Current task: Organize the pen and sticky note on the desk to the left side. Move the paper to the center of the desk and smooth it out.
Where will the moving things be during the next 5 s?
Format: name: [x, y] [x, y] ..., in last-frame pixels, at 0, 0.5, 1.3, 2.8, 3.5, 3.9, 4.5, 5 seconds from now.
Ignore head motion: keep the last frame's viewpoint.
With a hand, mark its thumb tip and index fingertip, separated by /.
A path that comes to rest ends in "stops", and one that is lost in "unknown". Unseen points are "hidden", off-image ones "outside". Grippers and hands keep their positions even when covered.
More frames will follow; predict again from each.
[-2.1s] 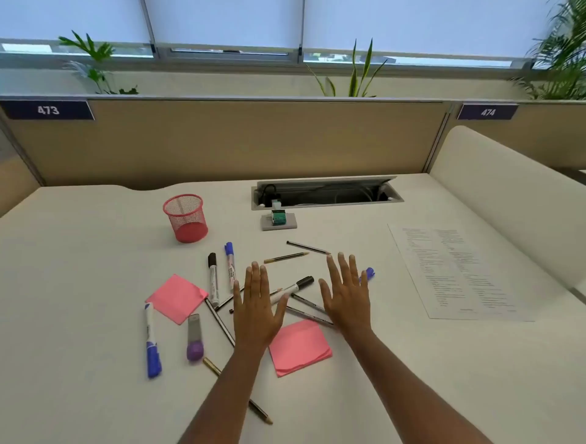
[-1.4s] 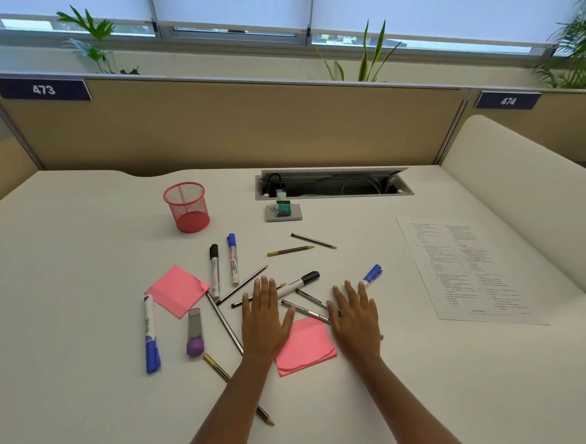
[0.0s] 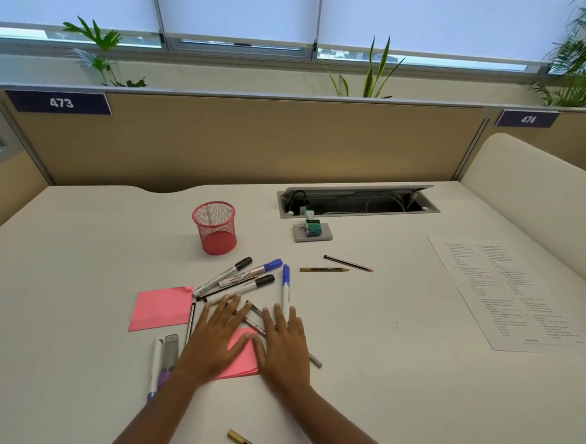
thin pink sticky note pad: [162, 308] [150, 302] [103, 300] stops
thick pink sticky note pad: [240, 355] [222, 347] [192, 369] [192, 369] [131, 345] [128, 340] stops
black-capped labeled marker: [224, 275] [222, 267] [201, 259] stops
blue-capped marker with red lettering: [250, 273] [248, 267] [187, 267] stops
black-capped white marker: [241, 288] [231, 285] [180, 298] [152, 297] stops
blue-capped white marker: [286, 287] [269, 274] [231, 273] [190, 306] [184, 292] stops
blue-capped white marker: [155, 370] [132, 371] [49, 410] [49, 410] [49, 410] [49, 410] [49, 410] hidden
gray highlighter with purple cap: [168, 360] [147, 363] [76, 380] stops
long silver and black pencil: [190, 328] [171, 331] [95, 365] stops
silver and black pencil: [264, 316] [244, 311] [250, 349] [231, 339] [179, 308] [166, 312] stops
silver and black pencil: [282, 341] [244, 326] [240, 352] [217, 343] [161, 317] [149, 321] stops
long gold and black pencil: [240, 438] [240, 438] [240, 438] [240, 438] [225, 367] [199, 354] stops
short black striped pencil: [348, 264] [348, 264] [298, 275] [250, 296] [250, 296] [248, 293] [216, 300] [215, 300]
short gold and black pencil: [324, 269] [324, 269] [293, 278] [241, 300] [241, 300] [241, 297] [222, 304] [221, 304]
black striped pencil: [225, 288] [222, 278] [188, 284] [168, 280] stops
black striped pencil: [229, 292] [222, 282] [191, 288] [172, 282] stops
left hand: [248, 327]/[246, 304] [238, 312]/[237, 294] [227, 294]/[228, 276] [256, 369]/[250, 340] [196, 337]/[194, 320] [215, 320]/[211, 297] [248, 318]/[237, 285] [420, 316]/[404, 317]
right hand: [261, 325]/[263, 326] [255, 310]/[254, 297] [280, 279]/[279, 286] [262, 363]/[263, 338] [243, 362]/[246, 350] [245, 304]/[259, 299] [274, 315]/[271, 290] [454, 321]/[448, 302]

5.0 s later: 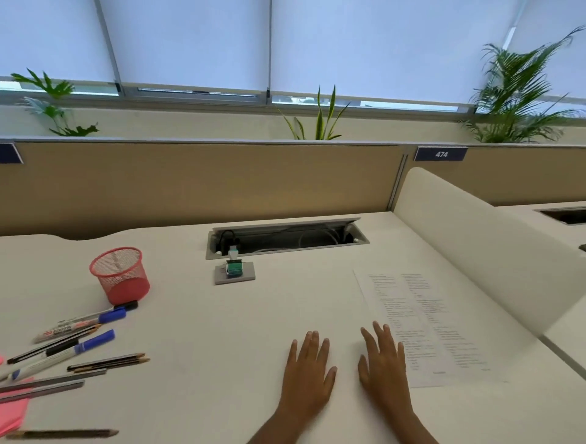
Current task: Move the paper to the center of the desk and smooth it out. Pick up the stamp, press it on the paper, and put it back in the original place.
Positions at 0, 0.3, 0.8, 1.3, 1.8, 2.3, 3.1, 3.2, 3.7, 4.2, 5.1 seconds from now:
printed paper sheet: [419, 325] [419, 325] [418, 321] [358, 309] [279, 351] [260, 357] [259, 355] [256, 354] [255, 352] [254, 357] [253, 332]
left hand: [329, 358]/[322, 360] [381, 354]/[372, 367] [397, 333]/[385, 328] [322, 330]/[323, 319] [229, 369]/[231, 354] [209, 365]/[203, 338] [207, 370]/[201, 343] [208, 370]/[201, 344] [231, 374]/[221, 341] [222, 324]/[215, 310] [227, 277]/[223, 261]
right hand: [365, 360]/[363, 338] [407, 345]/[415, 326] [402, 344]/[412, 327] [422, 321]/[427, 306] [333, 342]/[329, 327] [307, 351]/[307, 337] [322, 369]/[314, 361] [310, 375]/[307, 360] [292, 378]/[296, 366] [281, 327]/[281, 312] [229, 244]/[240, 239]

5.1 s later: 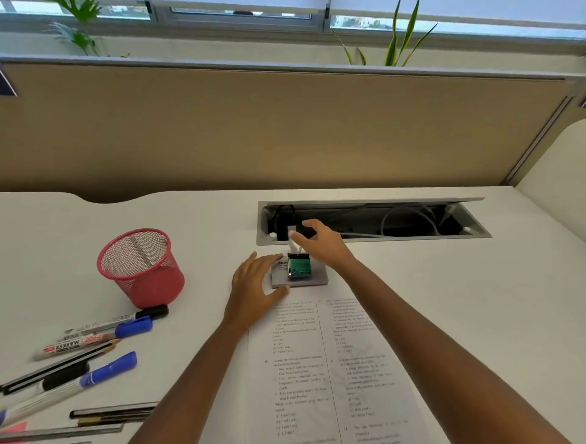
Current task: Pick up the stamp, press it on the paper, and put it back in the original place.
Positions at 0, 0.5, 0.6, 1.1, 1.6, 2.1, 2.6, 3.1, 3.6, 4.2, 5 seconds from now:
green and metal stamp: [299, 262] [299, 259] [304, 256] [322, 249] [306, 258] [295, 260] [296, 263] [336, 253] [383, 291] [396, 346] outside
ink pad with gray lid: [299, 275] [299, 275] [299, 275] [297, 271] [295, 267] [288, 266] [289, 266] [297, 267] [299, 272] stops
left hand: [289, 284]/[279, 252] [290, 282]/[284, 255] [287, 281]/[284, 255] [286, 257]/[285, 254] [280, 236]/[277, 248] [280, 232]/[267, 240] [281, 233]/[268, 241] [281, 241]/[273, 235] [289, 276]/[280, 255] [314, 339]/[303, 289] outside/[352, 405]
right hand: [289, 230]/[302, 220] [287, 240]/[292, 236] [295, 234]/[296, 229] [319, 233]/[320, 220] [305, 249]/[306, 230] [296, 247]/[295, 225] [292, 259]/[295, 236] [354, 244]/[364, 225] [386, 290]/[364, 293] [430, 395]/[370, 333] [520, 428]/[533, 387]

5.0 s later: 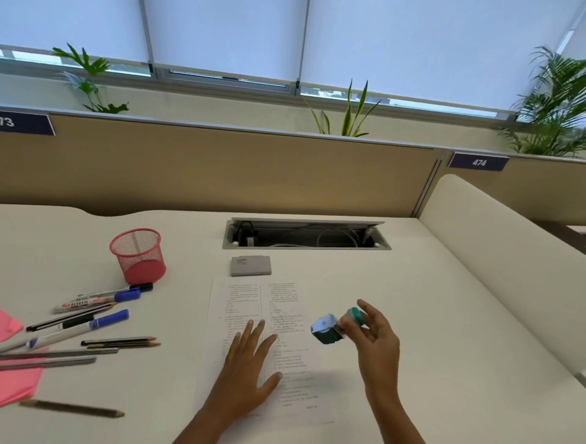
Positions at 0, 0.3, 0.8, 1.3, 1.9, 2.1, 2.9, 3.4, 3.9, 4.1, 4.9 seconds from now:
green and metal stamp: [335, 327] [333, 356] [322, 391] [310, 404] [306, 401] [305, 401] [303, 403] [381, 362] [303, 359] [282, 313] [255, 257]
left hand: [282, 365]/[274, 342] [272, 370]/[262, 354] [272, 379]/[261, 358] [266, 390]/[262, 341] [266, 389]/[262, 342] [266, 389]/[262, 342] [266, 388]/[261, 342] [267, 389]/[261, 342] [257, 369]/[253, 328] [228, 330]/[223, 305] [224, 296]/[212, 285]
right hand: [343, 318]/[354, 301] [336, 352]/[343, 330] [324, 392]/[329, 365] [313, 405]/[319, 376] [305, 404]/[313, 375] [303, 403]/[312, 375] [302, 401]/[312, 374] [390, 360]/[408, 350] [306, 344]/[324, 335] [284, 297]/[298, 290] [247, 243]/[253, 237]

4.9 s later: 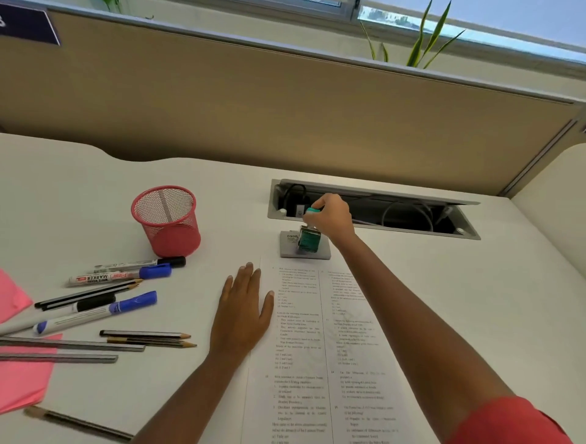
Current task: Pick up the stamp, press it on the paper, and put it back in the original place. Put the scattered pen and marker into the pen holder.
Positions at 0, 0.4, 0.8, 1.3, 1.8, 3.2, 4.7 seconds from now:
short black striped pencil: [145, 334] [145, 334] [145, 334] [145, 334] [145, 334] [165, 339] [153, 182]
short gold and black pencil: [151, 342] [151, 342] [151, 342] [151, 342] [151, 342] [163, 345] [152, 186]
left hand: [278, 291]/[257, 266] [279, 291]/[257, 264] [273, 294]/[257, 266] [274, 293]/[257, 269] [269, 336]/[264, 326] [144, 398]/[147, 370] [107, 264]/[119, 259]
right hand: [304, 217]/[312, 208] [297, 221]/[306, 211] [298, 220]/[307, 212] [317, 257]/[328, 241] [307, 365]/[308, 343] [173, 343]/[175, 323] [165, 175]/[166, 168]

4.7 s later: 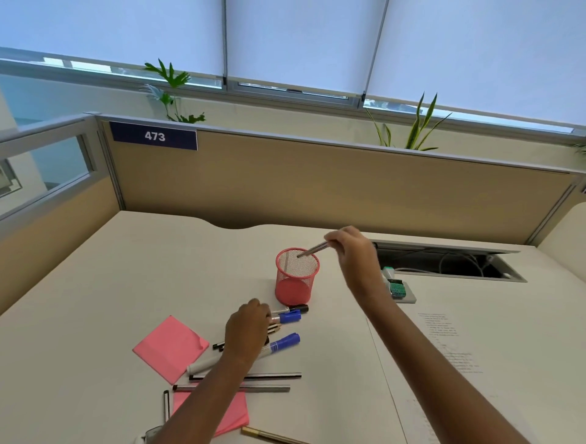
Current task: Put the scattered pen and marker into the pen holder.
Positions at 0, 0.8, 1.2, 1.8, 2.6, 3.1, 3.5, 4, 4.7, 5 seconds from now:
black-capped labeled marker: [284, 310] [284, 310] [284, 310] [284, 310] [283, 309] [297, 303] [319, 273] [329, 245] [301, 272] [300, 274]
blue-capped marker with red lettering: [277, 319] [277, 319] [277, 319] [277, 319] [279, 317] [295, 312] [322, 280] [332, 251] [308, 271] [309, 271]
black striped pencil: [245, 335] [247, 333] [289, 303] [321, 239] hidden hidden hidden hidden hidden hidden
black striped pencil: [249, 339] [250, 339] [289, 305] [324, 244] hidden hidden hidden hidden hidden hidden
left hand: [267, 311]/[269, 307] [266, 323]/[268, 315] [292, 302]/[289, 298] [279, 300]/[272, 267] [270, 313]/[275, 297] [290, 314]/[291, 300] [310, 285]/[310, 269] [299, 268]/[300, 242] [272, 329]/[277, 318] [285, 347]/[286, 329]
right hand: [330, 242]/[328, 237] [317, 277]/[313, 266] [297, 301]/[298, 291] [349, 237]/[344, 229] [328, 277]/[327, 266] [301, 315]/[311, 299] [321, 278]/[333, 250] [339, 249]/[343, 238] [309, 273]/[306, 258] [295, 331]/[293, 316]

